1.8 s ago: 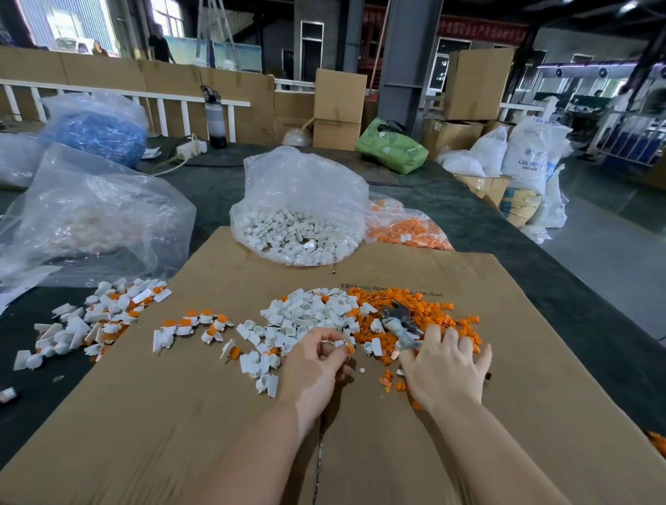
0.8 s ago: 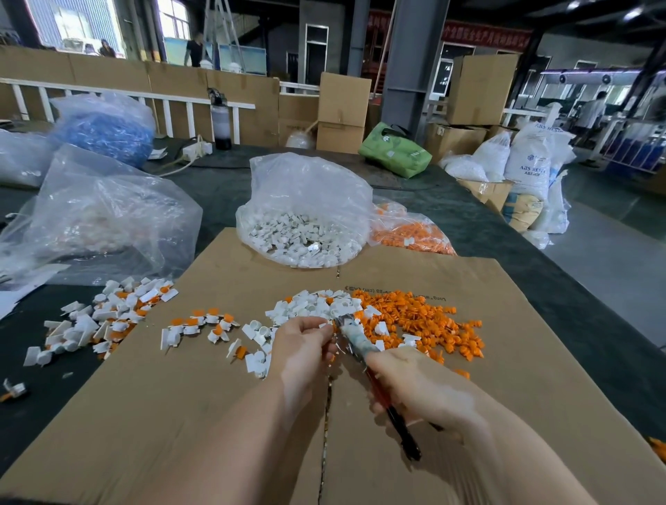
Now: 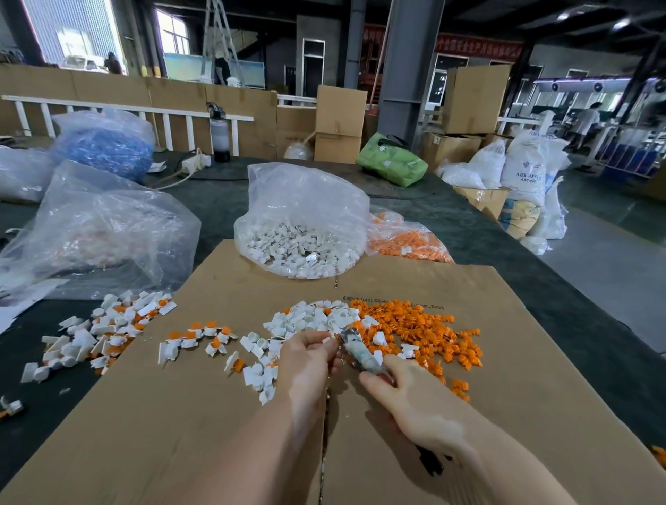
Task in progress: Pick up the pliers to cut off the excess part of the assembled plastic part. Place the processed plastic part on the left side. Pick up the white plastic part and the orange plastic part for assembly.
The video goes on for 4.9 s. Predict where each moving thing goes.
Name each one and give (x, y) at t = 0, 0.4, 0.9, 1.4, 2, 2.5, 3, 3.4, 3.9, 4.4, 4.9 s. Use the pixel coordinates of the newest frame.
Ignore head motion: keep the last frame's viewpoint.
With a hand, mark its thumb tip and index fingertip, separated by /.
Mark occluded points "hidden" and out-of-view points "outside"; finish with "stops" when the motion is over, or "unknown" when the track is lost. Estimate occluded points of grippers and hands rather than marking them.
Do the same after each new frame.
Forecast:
pliers with red and black handles: (375, 368) (391, 358) (419, 351) stops
assembled white and orange plastic part: (336, 338) (335, 356) (339, 359) (351, 369) (352, 368) (344, 374) (316, 356) (276, 356) (230, 355) stops
white plastic part: hidden hidden hidden hidden hidden hidden hidden hidden (338, 361) (358, 375) (352, 375)
left hand: (331, 342)/(331, 336) (331, 354)/(330, 347) (335, 352)/(337, 347) (345, 357)/(356, 356) (362, 377)/(366, 353) (360, 383)/(368, 362) (333, 349)/(338, 352) (247, 333)/(250, 333) (335, 358)/(340, 350) (364, 372)/(363, 359) (359, 367)/(358, 367)
right hand: (358, 363)/(381, 386) (377, 358)/(397, 362) (401, 356)/(428, 347) (363, 384)/(359, 381) (367, 370)/(361, 368) (358, 378)/(355, 377) (375, 369)/(373, 368) (392, 379)/(386, 370) (383, 385)/(386, 354) (387, 387)/(371, 361) (374, 381)/(381, 374)

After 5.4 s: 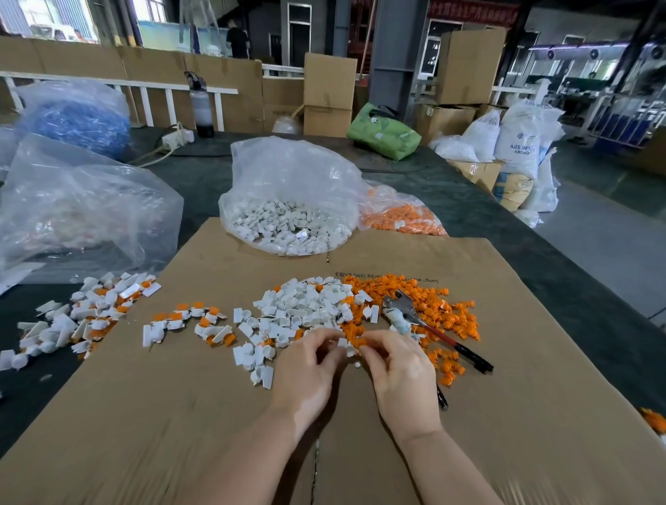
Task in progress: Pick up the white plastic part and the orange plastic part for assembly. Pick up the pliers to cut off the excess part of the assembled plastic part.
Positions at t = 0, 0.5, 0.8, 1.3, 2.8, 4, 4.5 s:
pliers with red and black handles: (415, 326) (415, 326) (415, 326) (415, 326) (415, 326) (399, 326) (370, 349)
white plastic part: (343, 344) (343, 344) (345, 344) (346, 349) (342, 345) (338, 326) (326, 315)
orange plastic part: (356, 344) (352, 353) (351, 352) (353, 356) (350, 352) (345, 329) (330, 321)
left hand: (343, 342)/(348, 330) (341, 344)/(344, 338) (343, 344)/(342, 339) (346, 351)/(345, 355) (343, 344)/(349, 336) (341, 327)/(336, 321) (326, 317)/(325, 314)
right hand: (363, 349)/(361, 340) (356, 357)/(362, 364) (356, 361)/(368, 372) (357, 364)/(370, 377) (350, 356)/(346, 342) (397, 329)/(406, 341) (375, 361)/(377, 379)

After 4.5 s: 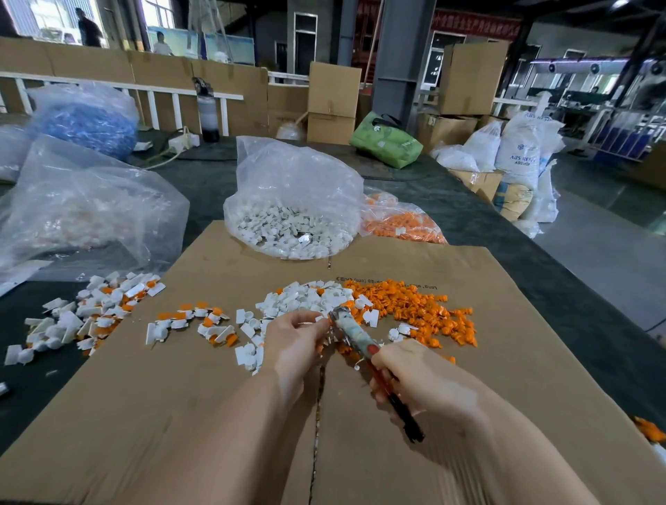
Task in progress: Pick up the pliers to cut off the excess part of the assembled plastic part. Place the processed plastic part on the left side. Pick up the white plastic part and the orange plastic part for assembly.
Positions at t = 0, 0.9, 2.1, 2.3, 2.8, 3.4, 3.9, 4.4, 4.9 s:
pliers with red and black handles: (369, 352) (371, 353) (402, 329) stops
white plastic part: (327, 319) (328, 318) (344, 347) (341, 348) (340, 350) hidden hidden hidden hidden
orange plastic part: (331, 324) (332, 324) (345, 357) (343, 356) (343, 356) hidden hidden hidden hidden
left hand: (327, 320)/(326, 317) (328, 321)/(327, 316) (338, 343)/(350, 333) (354, 362)/(353, 336) (352, 356)/(356, 339) (220, 315)/(230, 314) (330, 340)/(336, 307) (330, 341)/(342, 336) (333, 345)/(344, 328)
right hand: (374, 363)/(376, 381) (363, 358)/(378, 367) (353, 362)/(351, 358) (352, 360)/(348, 357) (355, 357)/(348, 353) (376, 364)/(372, 352) (359, 364)/(361, 361) (364, 367)/(364, 372) (370, 373)/(365, 367)

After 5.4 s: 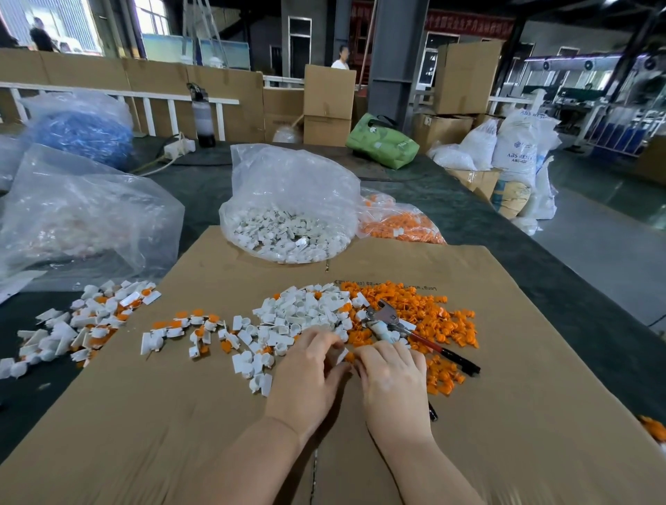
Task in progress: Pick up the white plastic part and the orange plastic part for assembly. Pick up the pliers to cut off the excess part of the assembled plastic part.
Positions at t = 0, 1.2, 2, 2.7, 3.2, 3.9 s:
left hand: (348, 358)/(344, 345) (345, 354)/(348, 356) (335, 350)/(340, 347) (340, 349)/(341, 347) stops
right hand: (364, 371)/(359, 362) (356, 366)/(366, 375) (348, 363)/(346, 339) (349, 361)/(345, 346) (348, 366)/(350, 342) (389, 352)/(423, 335)

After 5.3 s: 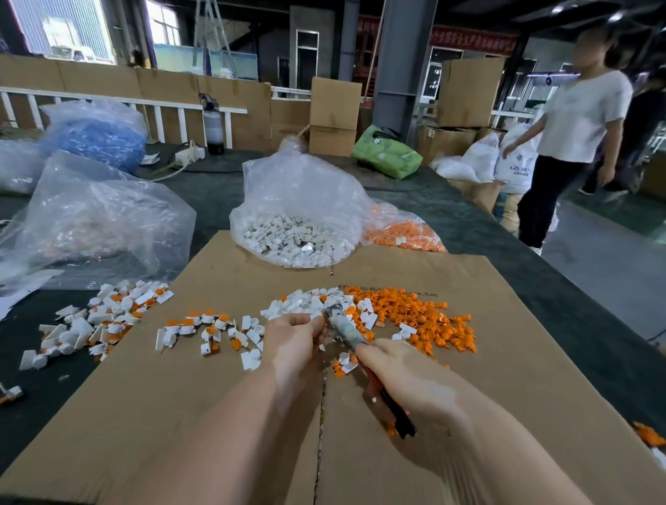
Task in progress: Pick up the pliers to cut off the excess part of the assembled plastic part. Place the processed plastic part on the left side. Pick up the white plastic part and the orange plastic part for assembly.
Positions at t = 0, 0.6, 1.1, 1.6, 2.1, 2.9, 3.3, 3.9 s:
pliers with red and black handles: (363, 352) (387, 344) (406, 341) stops
white plastic part: (319, 318) (317, 329) (336, 342) (345, 353) (341, 356) (275, 330) hidden hidden
orange plastic part: (325, 323) (322, 332) (339, 351) (344, 363) (339, 365) (284, 322) hidden hidden
left hand: (320, 320)/(322, 322) (320, 329)/(319, 340) (333, 339)/(337, 332) (345, 364)/(353, 342) (349, 362)/(353, 340) (290, 323)/(296, 316) (236, 328)/(241, 313) (355, 364)/(363, 342)
right hand: (356, 341)/(368, 372) (377, 343)/(393, 351) (399, 346)/(425, 325) (353, 366)/(348, 367) (349, 366)/(349, 367) (362, 344)/(371, 354) (365, 341)/(372, 354) (365, 353)/(356, 347)

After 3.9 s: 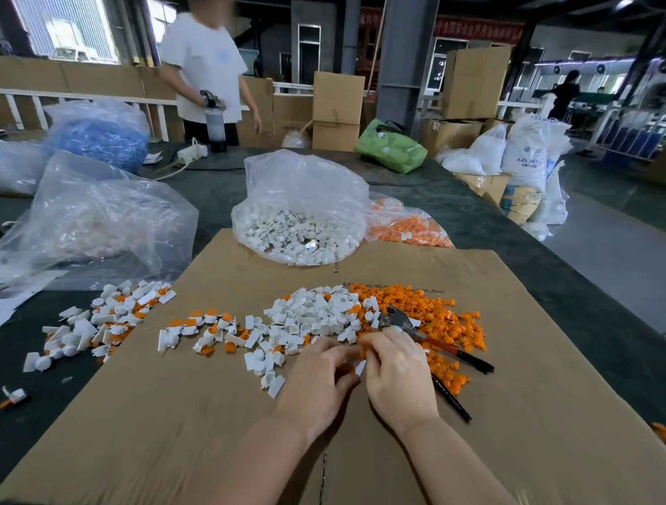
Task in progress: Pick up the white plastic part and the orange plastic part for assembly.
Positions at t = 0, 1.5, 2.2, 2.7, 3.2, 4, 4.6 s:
white plastic part: (360, 368) (354, 361) (344, 354) (347, 340) (349, 351) (343, 351) (341, 352)
left hand: (361, 365)/(368, 342) (350, 347)/(351, 330) (349, 347)/(349, 346) (343, 342)/(345, 343) (347, 355)/(350, 354) (341, 355)/(351, 344) (346, 351)/(350, 345)
right hand: (371, 353)/(361, 346) (373, 327)/(366, 320) (378, 345)/(376, 348) (360, 350)/(363, 356) (356, 355)/(368, 370) (353, 359)/(347, 343) (352, 362)/(344, 342)

